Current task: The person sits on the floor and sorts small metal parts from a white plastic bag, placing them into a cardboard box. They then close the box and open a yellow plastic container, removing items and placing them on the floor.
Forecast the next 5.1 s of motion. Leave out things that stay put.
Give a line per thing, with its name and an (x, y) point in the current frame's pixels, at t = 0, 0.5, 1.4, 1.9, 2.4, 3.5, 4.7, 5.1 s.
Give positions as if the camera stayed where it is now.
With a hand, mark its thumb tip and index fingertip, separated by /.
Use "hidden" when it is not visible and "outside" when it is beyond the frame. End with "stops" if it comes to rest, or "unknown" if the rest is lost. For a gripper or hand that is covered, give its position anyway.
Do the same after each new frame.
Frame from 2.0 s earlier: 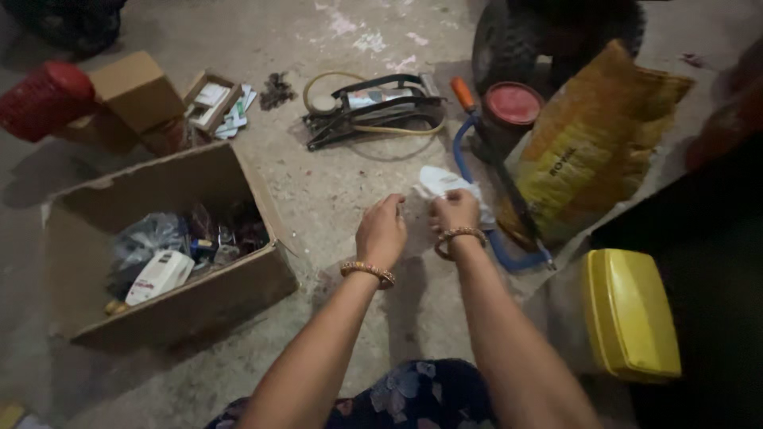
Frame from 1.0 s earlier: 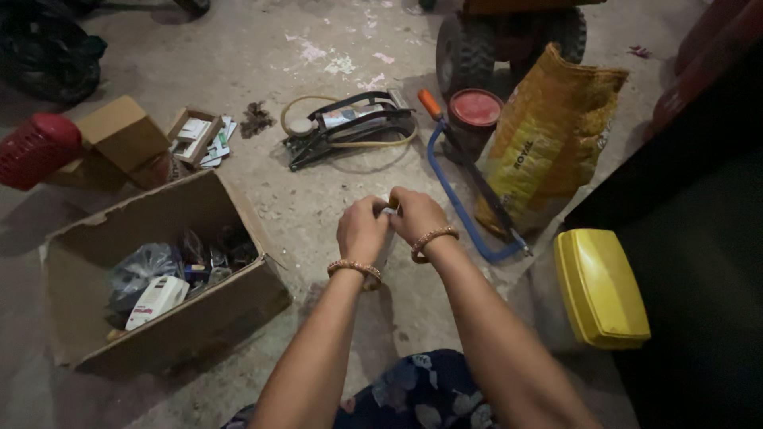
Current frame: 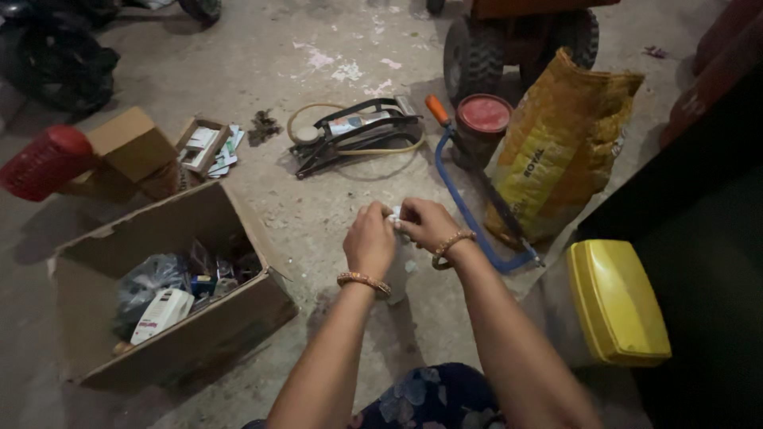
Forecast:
white plastic bag: (396, 265) (399, 265) (390, 243) (392, 240) (397, 233) (385, 256) (410, 202) (410, 201)
left hand: (388, 218)/(386, 214) (391, 217)/(383, 217) (354, 221)/(340, 201) (368, 215)/(359, 210) (391, 275)/(375, 255) (367, 310)/(357, 292) (364, 178)/(360, 156) (355, 162)/(355, 153)
right hand: (397, 225)/(407, 223) (396, 225)/(408, 223) (424, 202)/(425, 199) (427, 206)/(425, 216) (420, 241)/(423, 223) (430, 273)/(429, 265) (458, 156)/(461, 144) (464, 145)/(469, 136)

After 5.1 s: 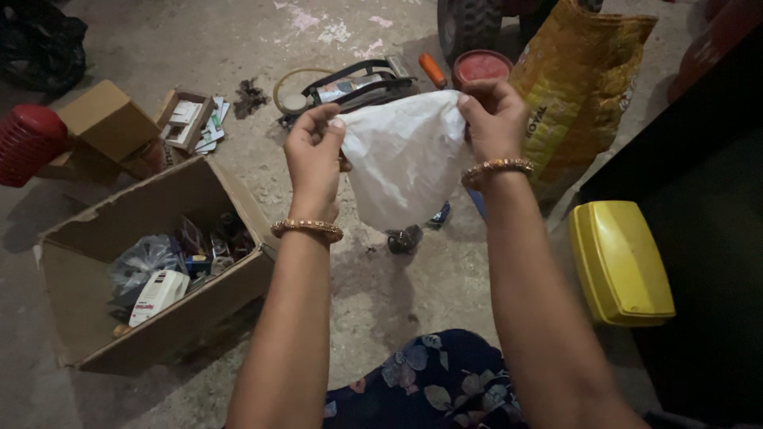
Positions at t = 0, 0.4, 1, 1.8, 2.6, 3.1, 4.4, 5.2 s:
white plastic bag: (403, 160) (381, 166) (404, 135) (381, 183) (355, 210) (337, 223) (339, 241) (351, 210)
small blue and white packet: (440, 216) (440, 216) (440, 216) (440, 216) (440, 216) (440, 216) (399, 118) (367, 93)
left hand: (340, 119)/(339, 108) (299, 132)/(293, 122) (397, 167)/(377, 122) (356, 160)/(357, 132) (335, 143)/(345, 148) (301, 164)/(309, 150) (306, 205)/(305, 206) (328, 181)/(319, 170)
right hand: (460, 94)/(464, 84) (440, 134)/(434, 126) (422, 135)/(417, 116) (412, 173)/(404, 143) (349, 200)/(373, 140) (382, 192)/(383, 199) (427, 127)/(388, 117) (384, 129)/(371, 93)

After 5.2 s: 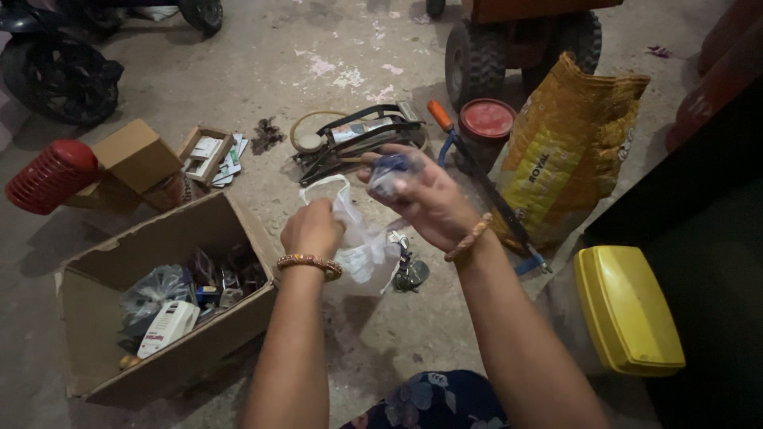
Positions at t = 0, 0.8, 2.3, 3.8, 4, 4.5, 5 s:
white plastic bag: (361, 251) (364, 252) (374, 287) (372, 266) (364, 265) (351, 252) (347, 241)
small blue and white packet: (391, 175) hidden (371, 282) hidden hidden hidden hidden
small black and white switch: (399, 244) hidden (408, 247) (407, 199) (380, 237) hidden hidden
left hand: (341, 223)/(333, 213) (336, 220)/(352, 217) (337, 258)/(340, 259) (340, 243)/(346, 232) (334, 239)/(344, 230) (314, 219)/(317, 209) (308, 216)/(308, 208)
right hand: (397, 184)/(386, 151) (388, 248)/(385, 241) (415, 249)/(413, 239) (403, 211)/(396, 203) (391, 245)/(383, 247) (412, 249)/(411, 239) (414, 264)/(420, 261)

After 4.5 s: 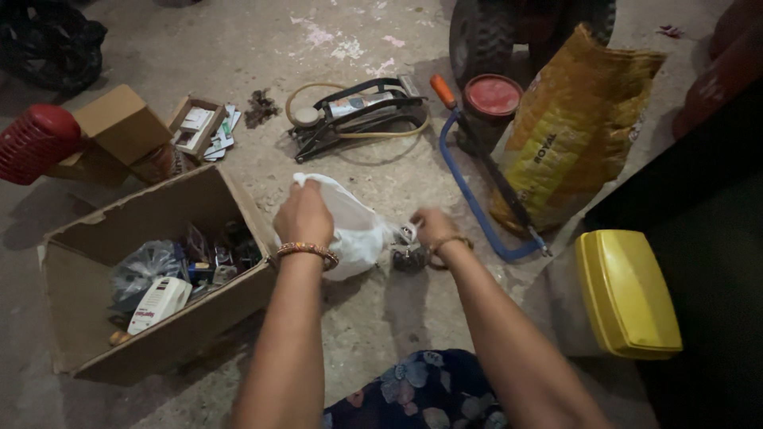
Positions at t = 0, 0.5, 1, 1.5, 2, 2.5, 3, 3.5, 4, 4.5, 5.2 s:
white plastic bag: (352, 235) (347, 223) (348, 222) (352, 225) (359, 241) (356, 234) (357, 233) (359, 233) (357, 232) (360, 235) (355, 310)
round dark metal part: (408, 259) (408, 259) (398, 260) (423, 201) (373, 214) hidden hidden hidden hidden hidden hidden
small square black component: (407, 234) (407, 234) (407, 234) (407, 234) (407, 234) (407, 234) (404, 235) (425, 236) (392, 191) hidden hidden
left hand: (313, 199)/(316, 189) (308, 196)/(307, 188) (311, 202)/(313, 190) (319, 210)/(324, 195) (347, 227)/(353, 207) (318, 218)/(319, 203) (321, 219)/(324, 200) (324, 222)/(330, 199) (323, 219)/(333, 191) (343, 221)/(350, 202) (331, 323)/(319, 267)
right hand: (414, 233)/(412, 222) (415, 248)/(420, 245) (400, 262)/(407, 255) (446, 182)/(433, 186) (383, 203)/(369, 207) (416, 204)/(411, 198) (411, 244)/(399, 235) (424, 240)/(422, 229) (401, 202)/(396, 186) (391, 225)/(385, 215) (382, 273)/(392, 274)

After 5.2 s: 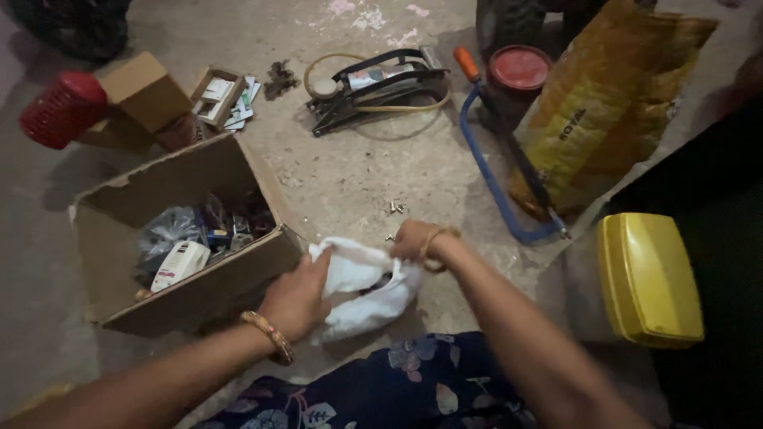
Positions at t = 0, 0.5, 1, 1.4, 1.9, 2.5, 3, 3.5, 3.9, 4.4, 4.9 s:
white plastic bag: (365, 287) (363, 296) (344, 289) (340, 280) (353, 284) (354, 292) (352, 288) (358, 279) (352, 280) stops
left hand: (340, 299)/(329, 243) (341, 297)/(335, 281) (306, 293)/(322, 252) (304, 289)/(316, 245) (315, 300)/(319, 262) (328, 324)/(333, 271) (331, 302)/(329, 252) (318, 287)/(336, 250) (318, 289)/(332, 251) (321, 285)/(327, 239) (315, 282)/(324, 237)
right hand: (393, 252)/(403, 254) (379, 245)/(387, 240) (357, 291)/(350, 260) (354, 276)/(372, 267) (381, 241)/(379, 242) (380, 255)/(379, 250) (367, 257)/(368, 248) (414, 234)/(418, 226) (435, 229)/(430, 227) (392, 224)/(391, 223) (414, 229)/(409, 219)

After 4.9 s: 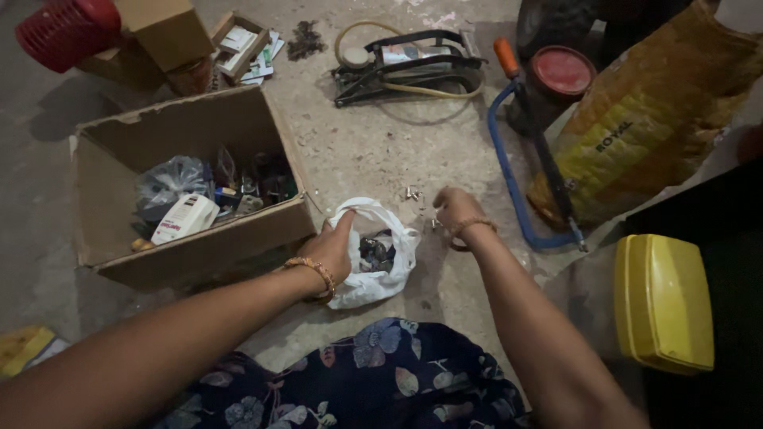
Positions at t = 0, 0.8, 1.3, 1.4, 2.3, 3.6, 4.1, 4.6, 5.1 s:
right hand: (440, 215)/(435, 204) (425, 217)/(425, 214) (396, 206)/(391, 196) (409, 206)/(402, 197) (432, 229)/(432, 226) (447, 234)/(446, 227) (446, 233)/(452, 232) (437, 228)/(445, 230) (438, 238)/(439, 234)

